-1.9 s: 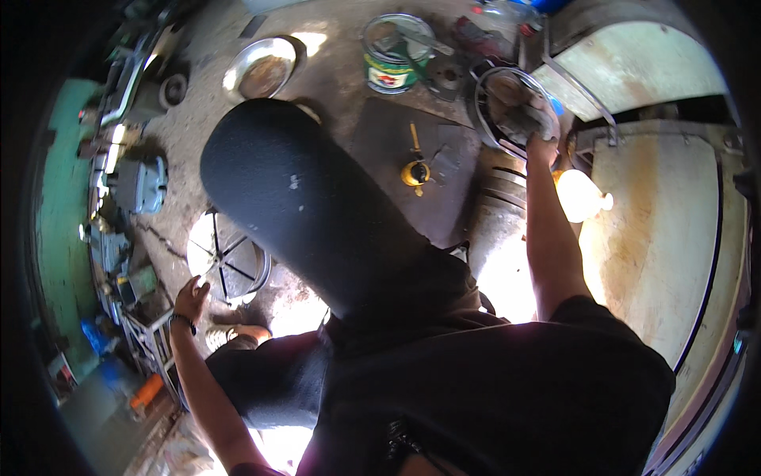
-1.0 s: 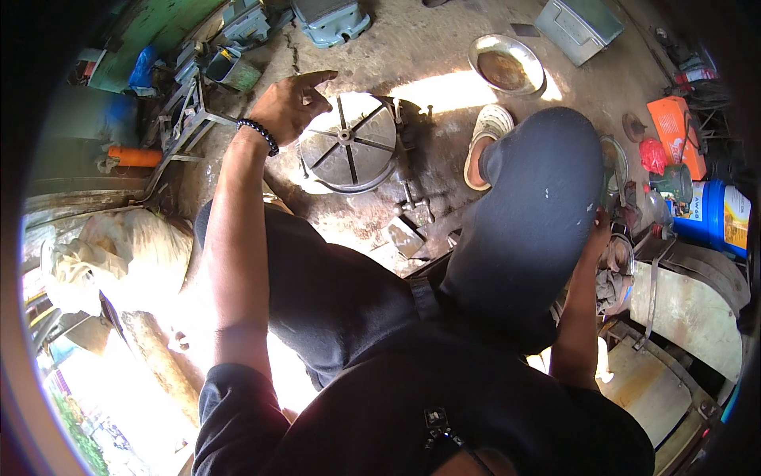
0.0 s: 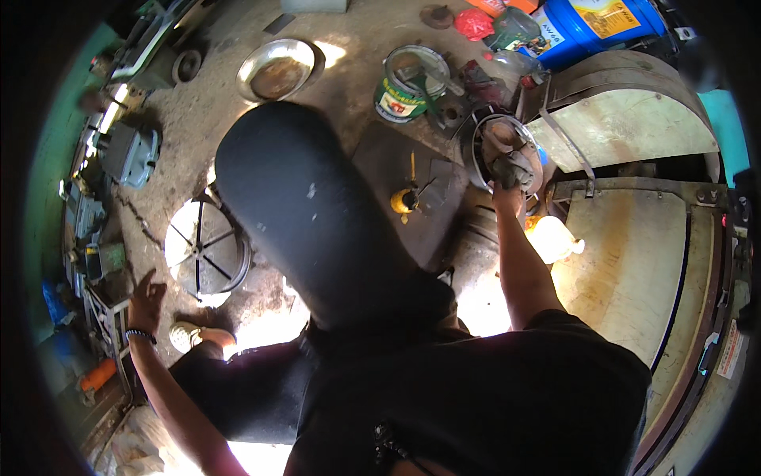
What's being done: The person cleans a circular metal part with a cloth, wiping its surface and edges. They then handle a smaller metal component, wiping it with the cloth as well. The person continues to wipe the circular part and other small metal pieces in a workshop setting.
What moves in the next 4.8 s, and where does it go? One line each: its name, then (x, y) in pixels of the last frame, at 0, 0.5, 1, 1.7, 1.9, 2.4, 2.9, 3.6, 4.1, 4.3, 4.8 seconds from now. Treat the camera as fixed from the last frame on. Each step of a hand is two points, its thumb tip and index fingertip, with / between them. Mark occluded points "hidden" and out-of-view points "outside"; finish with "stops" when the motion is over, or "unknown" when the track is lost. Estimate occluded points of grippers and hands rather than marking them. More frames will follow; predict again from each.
left hand: (164, 287)/(157, 271) (185, 240)/(174, 218) (155, 280)/(137, 251) (159, 268)/(158, 254) (120, 277)/(125, 277) unknown
right hand: (496, 181)/(516, 183) (496, 186)/(501, 184) outside (163, 200)/(162, 193) (174, 186)/(179, 183) (103, 82)/(110, 73) unknown

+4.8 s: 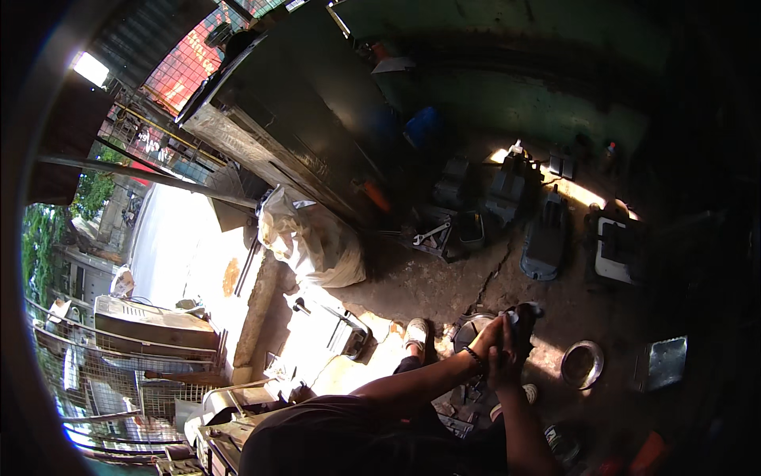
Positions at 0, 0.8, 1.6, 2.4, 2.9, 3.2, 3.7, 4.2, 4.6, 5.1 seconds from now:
black and pale blue cloth: (521, 324) (499, 312) (491, 358) (460, 336) (509, 340) (514, 352) (486, 315) (500, 366) (471, 319) (469, 360)
left hand: (501, 323)/(510, 318) (481, 290)/(486, 291) (488, 349)/(494, 340) (433, 349)/(449, 344) (439, 348)/(454, 336) (420, 316)/(425, 307) (445, 316)/(442, 308) (440, 324)/(439, 316) (442, 327)/(438, 315) (441, 337)/(438, 321)
right hand: (495, 347)/(509, 318) (486, 321)/(496, 309) (497, 362)/(486, 345) (442, 379)/(464, 355) (519, 334)/(511, 323) (530, 337)/(525, 338) (473, 326)/(483, 317) (499, 376)/(500, 368) (472, 330)/(467, 322) (463, 372)/(464, 362)

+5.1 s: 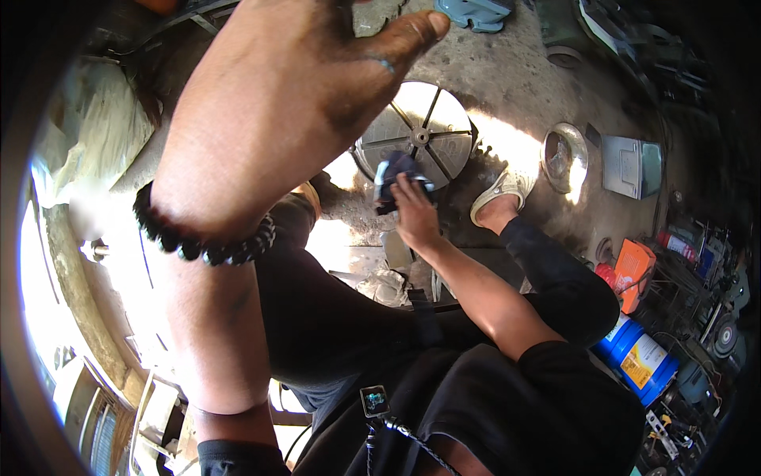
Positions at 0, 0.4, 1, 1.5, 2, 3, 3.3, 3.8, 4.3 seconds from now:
black and pale blue cloth: (398, 180) (437, 127) (508, 183) (515, 143) (669, 148) (591, 176) (522, 124) (487, 190) (547, 313)
left hand: (497, 50)/outside (526, 66)/outside (475, 58)/(426, 15) (523, 96)/(554, 121) (484, 46)/(552, 81) (607, 271)/(627, 223) (554, 150)/(530, 133) (502, 195)/(479, 177) (539, 316)/(550, 299)
right hand: (403, 208)/(397, 186) (396, 127)/(403, 101) (528, 180)/(505, 164) (542, 237)/(562, 145) (647, 246)/(653, 158) (640, 135)/(605, 95) (478, 128)/(458, 123) (427, 216)/(430, 192) (441, 195)/(437, 177)

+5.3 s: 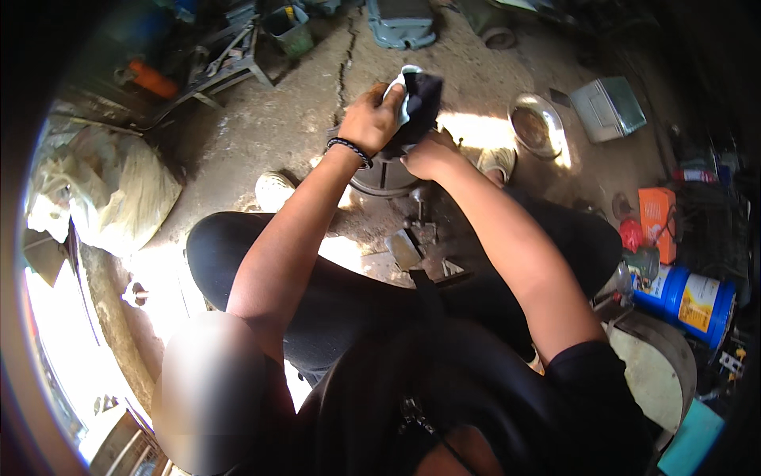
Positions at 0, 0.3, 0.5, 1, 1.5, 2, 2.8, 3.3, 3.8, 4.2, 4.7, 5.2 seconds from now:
black and pale blue cloth: (415, 107) (405, 112) (419, 104) (439, 117) (517, 86) (417, 148) (465, 173) (442, 173) (517, 103) (433, 112) (356, 151) (398, 89)
left hand: (395, 92)/(390, 95) (372, 84)/(407, 83) (377, 68)/(429, 56) (493, 177)/(467, 112) (449, 122)/(426, 91) (443, 150)/(447, 109) (449, 217)/(463, 193) (413, 87)/(421, 101) (518, 185)/(510, 187) (267, 65)/(253, 72) (250, 65)/(235, 85) (294, 52)/(275, 61)
right hand: (413, 161)/(419, 148) (448, 148)/(456, 118) (467, 141)/(471, 110) (486, 110)/(446, 104) (561, 62)/(528, 52) (415, 138)/(411, 113) (451, 149)/(447, 154) (451, 145)/(429, 135) (531, 93)/(502, 80) (433, 96)/(417, 99) (347, 163)/(346, 139) (414, 105)/(401, 95)

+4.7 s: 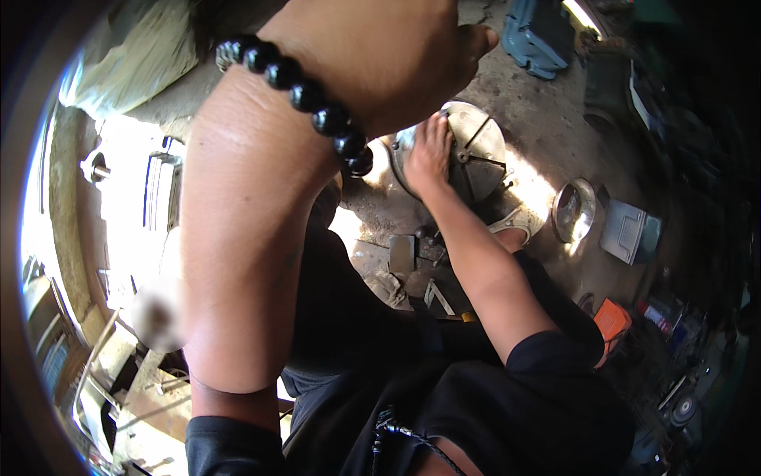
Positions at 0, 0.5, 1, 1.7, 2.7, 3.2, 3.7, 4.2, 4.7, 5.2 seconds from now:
black and pale blue cloth: (407, 140) (494, 111) (462, 179) hidden hidden hidden hidden hidden hidden hidden
left hand: (466, 25)/(388, 20) (543, 82)/(485, 44) (540, 75)/(476, 52) (434, 71)/(373, 58) (354, 269)/(335, 242) (362, 258)/(343, 229) (372, 249)/(353, 219) (347, 234)/(324, 196) (333, 183)/(313, 148) (362, 95)/(333, 62)
right hand: (390, 147)/(402, 120) (499, 138)/(493, 118) (458, 211)/(457, 183) (442, 124)/(446, 102) (390, 185)/(388, 168) (411, 204)/(407, 188) (427, 227)/(428, 214) (431, 153)/(414, 144) (425, 119)/(411, 115) (412, 117)/(403, 116)

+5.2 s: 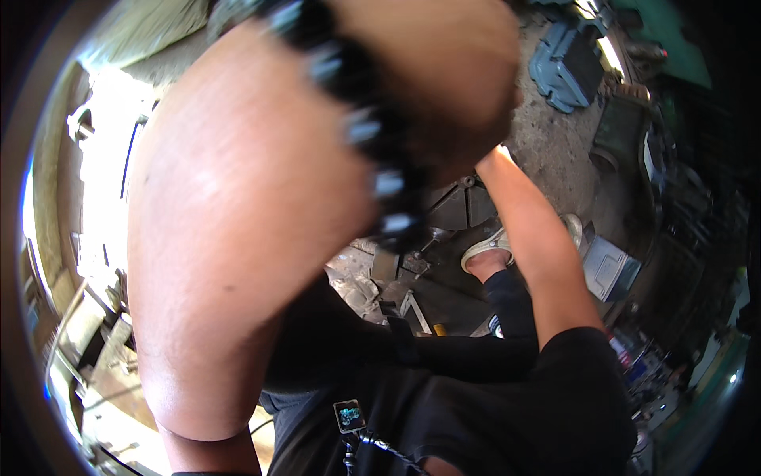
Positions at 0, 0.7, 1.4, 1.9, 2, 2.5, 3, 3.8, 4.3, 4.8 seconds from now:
black and pale blue cloth: hidden (492, 162) (497, 240) (452, 214) (450, 213) (428, 204) (395, 207) (523, 299) (499, 304) (522, 346)
left hand: (450, 137)/(423, 80) (509, 122)/(519, 86) (523, 187)/(535, 157) (510, 224)/(527, 186) (507, 237)/(526, 199) (496, 249)/(516, 211) (534, 273)/(561, 231) (572, 293)/(586, 221) (515, 236)/(521, 183) (521, 350)/(524, 315)
right hand: (442, 133)/(432, 127) (479, 172)/(483, 166) (490, 236)/(494, 233) (443, 218)/(455, 214) (440, 217)/(453, 215) (420, 206)/(429, 199) (392, 220)/(389, 212) (535, 304)/(534, 288) (523, 303)/(518, 288) (526, 346)/(546, 326)

